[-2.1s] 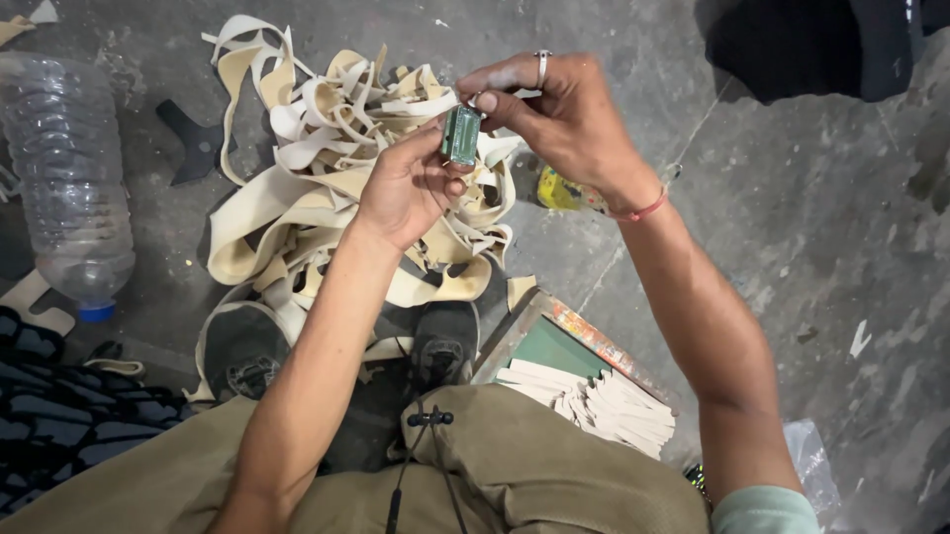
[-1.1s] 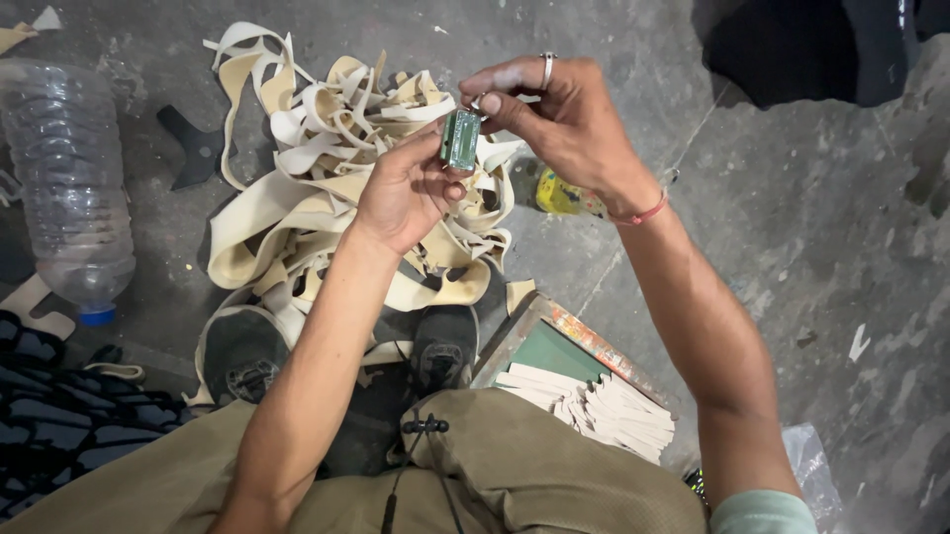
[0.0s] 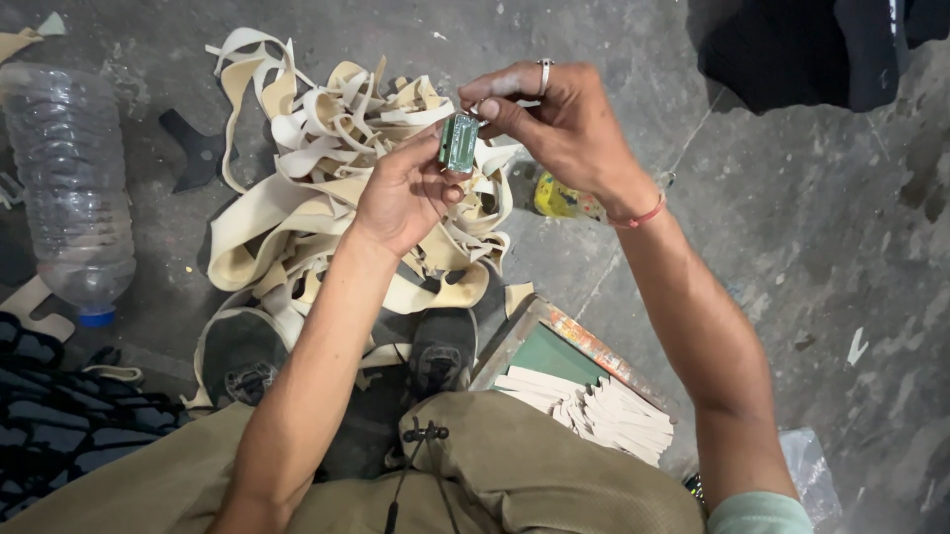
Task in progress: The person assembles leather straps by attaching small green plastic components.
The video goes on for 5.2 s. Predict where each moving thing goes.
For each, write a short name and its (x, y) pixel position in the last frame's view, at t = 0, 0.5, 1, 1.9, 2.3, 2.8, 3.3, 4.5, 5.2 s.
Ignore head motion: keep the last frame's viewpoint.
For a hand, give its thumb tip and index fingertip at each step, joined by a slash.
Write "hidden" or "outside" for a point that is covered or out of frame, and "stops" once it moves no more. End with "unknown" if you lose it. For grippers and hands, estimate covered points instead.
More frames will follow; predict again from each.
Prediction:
left hand: (432, 136)/(461, 122) (431, 133)/(459, 119) (430, 129)/(456, 116) (426, 125)/(453, 110) (426, 125)/(455, 108) (425, 126)/(454, 110) (423, 125)/(452, 110) stops

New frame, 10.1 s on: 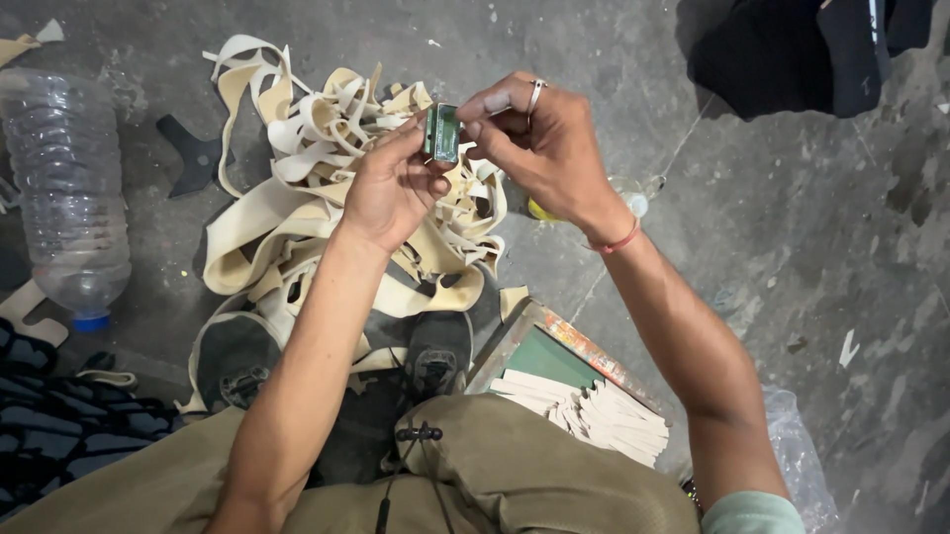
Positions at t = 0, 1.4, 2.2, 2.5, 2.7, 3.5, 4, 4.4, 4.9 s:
right hand: (476, 127)/(469, 116) (482, 134)/(469, 121) (486, 131)/(473, 120) (477, 139)/(467, 130) (483, 135)/(474, 123) (482, 133)/(469, 125) (476, 140)/(466, 130) stops

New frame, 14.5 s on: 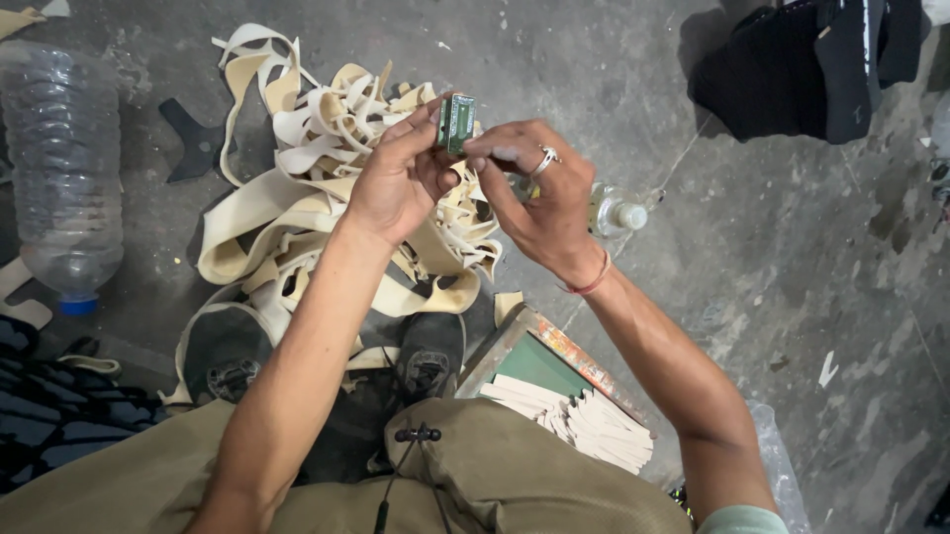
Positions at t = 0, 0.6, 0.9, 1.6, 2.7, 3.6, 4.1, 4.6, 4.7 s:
right hand: (483, 156)/(472, 143) (479, 157)/(472, 144) (479, 159)/(473, 146) (479, 161)/(471, 146) (483, 160)/(475, 145) (473, 158)/(470, 141) (476, 163)/(470, 142) (510, 136)/(507, 116) (501, 146)/(495, 129)

